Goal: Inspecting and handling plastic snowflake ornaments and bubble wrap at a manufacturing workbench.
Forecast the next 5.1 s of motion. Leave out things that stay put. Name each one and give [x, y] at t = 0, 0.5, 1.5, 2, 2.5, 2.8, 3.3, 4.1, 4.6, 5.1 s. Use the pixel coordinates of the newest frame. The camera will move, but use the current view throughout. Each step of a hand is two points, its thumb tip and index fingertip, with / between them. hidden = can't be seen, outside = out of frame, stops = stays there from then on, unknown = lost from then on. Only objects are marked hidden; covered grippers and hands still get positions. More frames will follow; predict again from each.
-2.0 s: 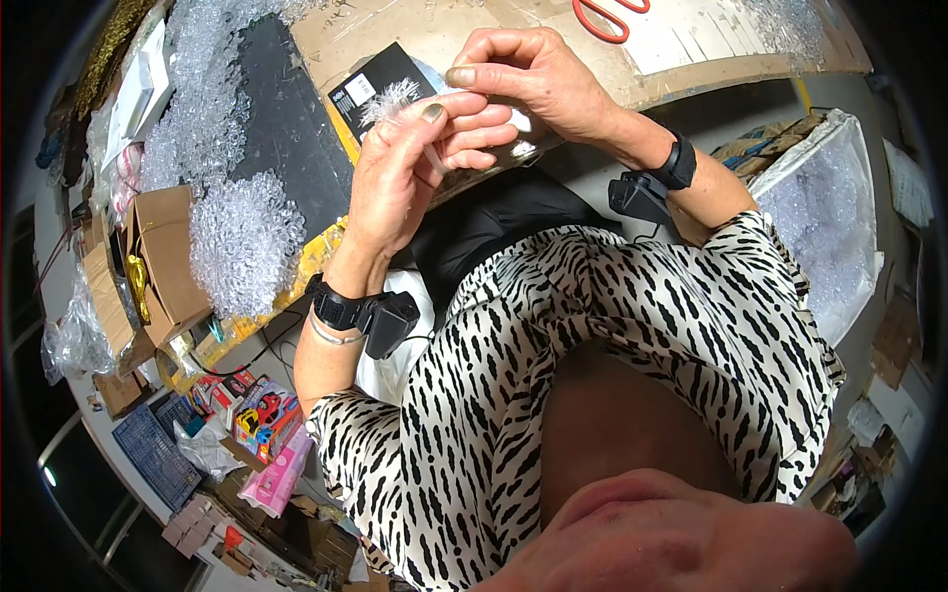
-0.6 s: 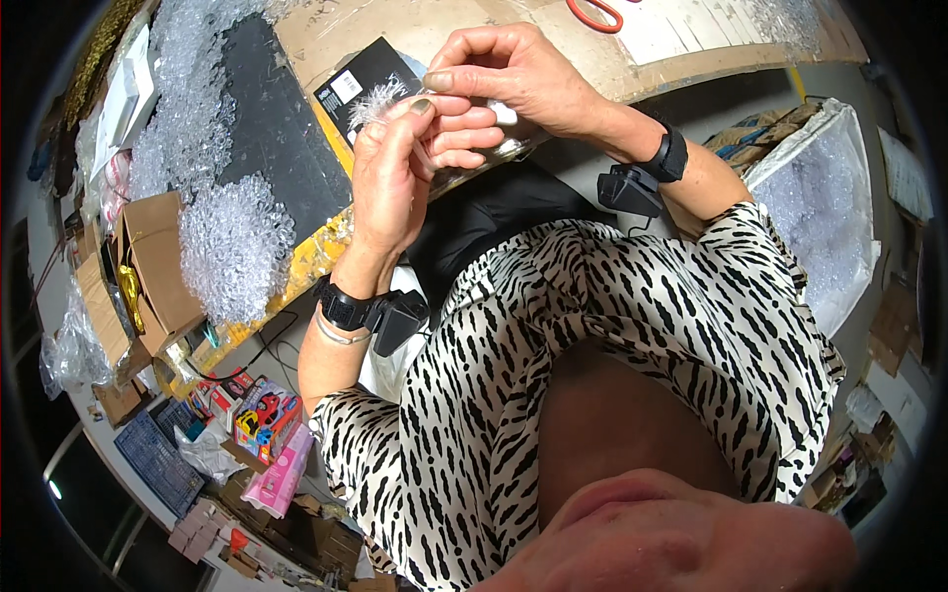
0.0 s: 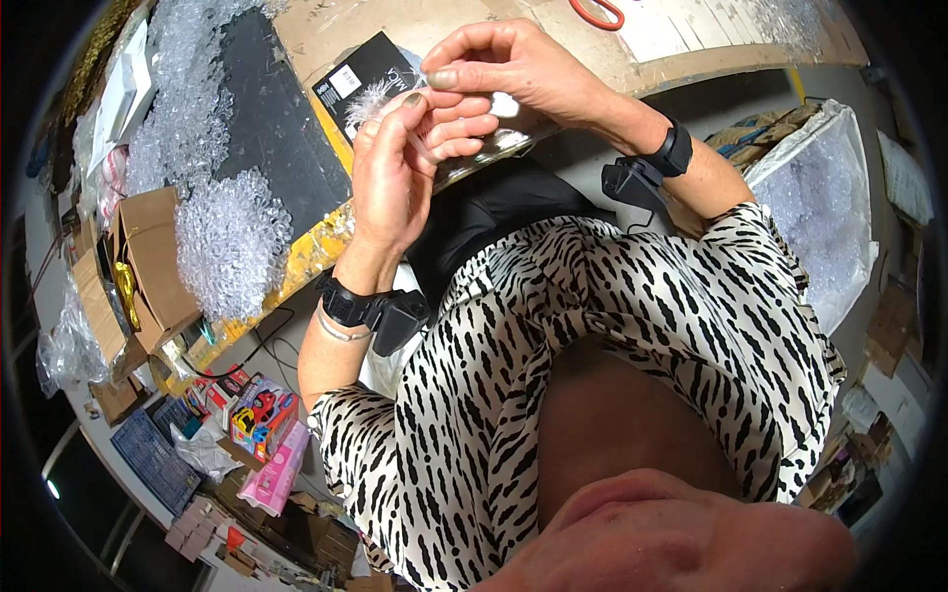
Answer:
bundle of thin white strings: [372, 102] [392, 100] [395, 105] [369, 111] [370, 113] [363, 118] [339, 128] [355, 118] hidden hidden
left hand: [409, 97]/[456, 94] [431, 103]/[481, 104] [445, 104]/[486, 109] [423, 101]/[456, 98] [428, 107]/[450, 104] [416, 108]/[437, 100] [368, 105]/[386, 94] [390, 106]/[411, 99] [458, 121]/[463, 114] [396, 84]/[438, 72]
right hand: [444, 70]/[436, 75] [443, 72]/[439, 76] [460, 89]/[450, 86] [459, 82]/[454, 83] [448, 85]/[445, 92] [451, 78]/[444, 90] [461, 144]/[444, 112] outside/[477, 12] [424, 104]/[423, 105] [440, 100]/[443, 108]

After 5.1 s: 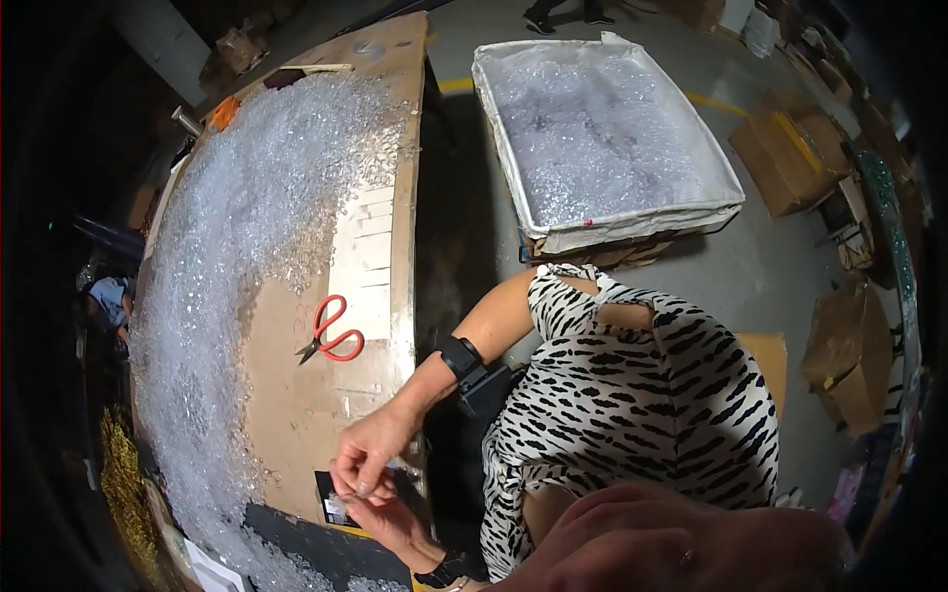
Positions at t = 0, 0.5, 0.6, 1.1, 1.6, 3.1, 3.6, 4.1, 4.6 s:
bundle of thin white strings: hidden hidden [336, 513] [338, 509] [342, 501] [260, 446] [239, 459] [214, 416] [242, 460]
left hand: [343, 494]/[351, 465] [361, 477]/[363, 468] [345, 489]/[349, 476] [327, 502]/[346, 460] [358, 473]/[361, 465] [253, 454]/[247, 435] [245, 468]/[233, 453] [216, 415]/[202, 405] [200, 457]/[190, 450]
right hand: [358, 490]/[366, 488] [335, 431]/[334, 432] [329, 429]/[336, 433] [328, 445]/[345, 448] [327, 437]/[338, 446] [355, 412]/[366, 418] [357, 415]/[369, 421] [363, 419]/[376, 423] [355, 404]/[364, 412]

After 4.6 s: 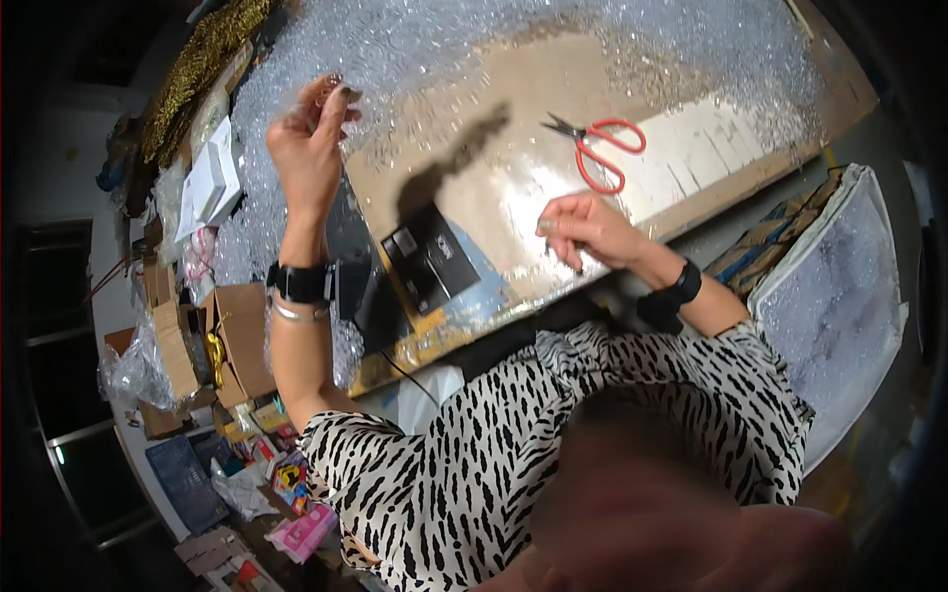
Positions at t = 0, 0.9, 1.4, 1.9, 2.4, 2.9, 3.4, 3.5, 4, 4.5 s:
bundle of thin white strings: [372, 128] [356, 342] [374, 331] [384, 318] [410, 316] [422, 307] [407, 307] [421, 307] [432, 312] [444, 313]
clear plastic snowflake ornament: [388, 107] [492, 318] [484, 261] [497, 338] [489, 377] [497, 383] [498, 338] [504, 346] stops
left hand: [341, 92]/[336, 75] [392, 328]/[406, 306] [416, 319]/[419, 293] [430, 308]/[436, 295] [436, 316]/[458, 309] [451, 314]/[476, 289] [459, 308]/[465, 295] [469, 310]/[474, 296] [487, 319]/[490, 307] [495, 323]/[494, 309]
right hand: [547, 223]/[542, 237] [559, 275]/[540, 278] [559, 243]/[541, 242] [537, 303]/[530, 305] [527, 293]/[524, 300] [531, 326]/[530, 339] [540, 290]/[537, 290] [533, 299]/[526, 296] [521, 314]/[515, 309] [519, 313]/[518, 307]

